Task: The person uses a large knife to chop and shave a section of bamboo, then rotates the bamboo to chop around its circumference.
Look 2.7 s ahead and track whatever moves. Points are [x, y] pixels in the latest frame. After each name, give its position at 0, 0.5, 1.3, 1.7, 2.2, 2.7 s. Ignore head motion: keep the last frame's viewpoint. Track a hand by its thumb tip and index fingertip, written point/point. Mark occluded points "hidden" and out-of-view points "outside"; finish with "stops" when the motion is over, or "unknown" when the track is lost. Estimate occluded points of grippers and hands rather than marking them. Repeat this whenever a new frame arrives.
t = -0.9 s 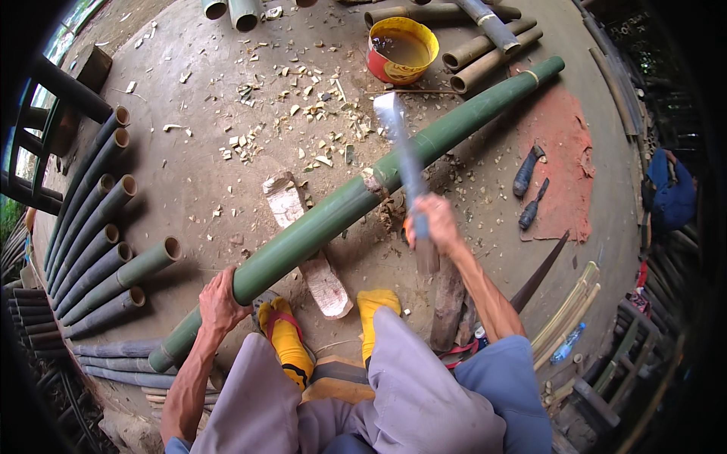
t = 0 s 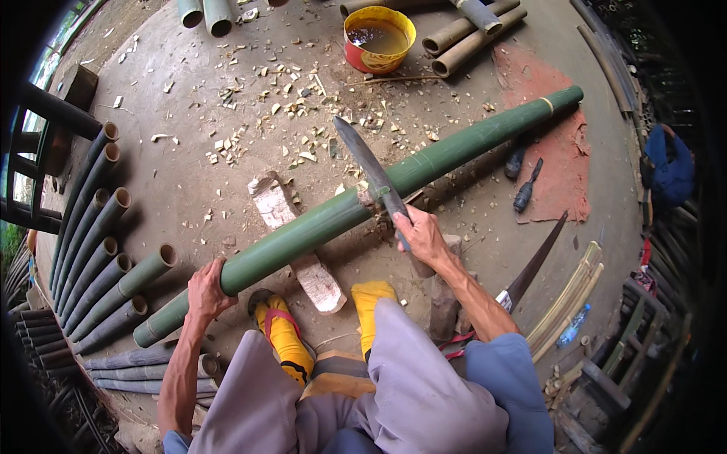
large knife: [382, 187] [446, 176] [317, 251] [350, 216] [373, 204] [377, 198]
right hand: [395, 214]/[396, 220] [437, 187]/[427, 197] [355, 296]/[339, 262] [380, 265]/[375, 228] [372, 251]/[389, 212] [386, 240]/[397, 203]

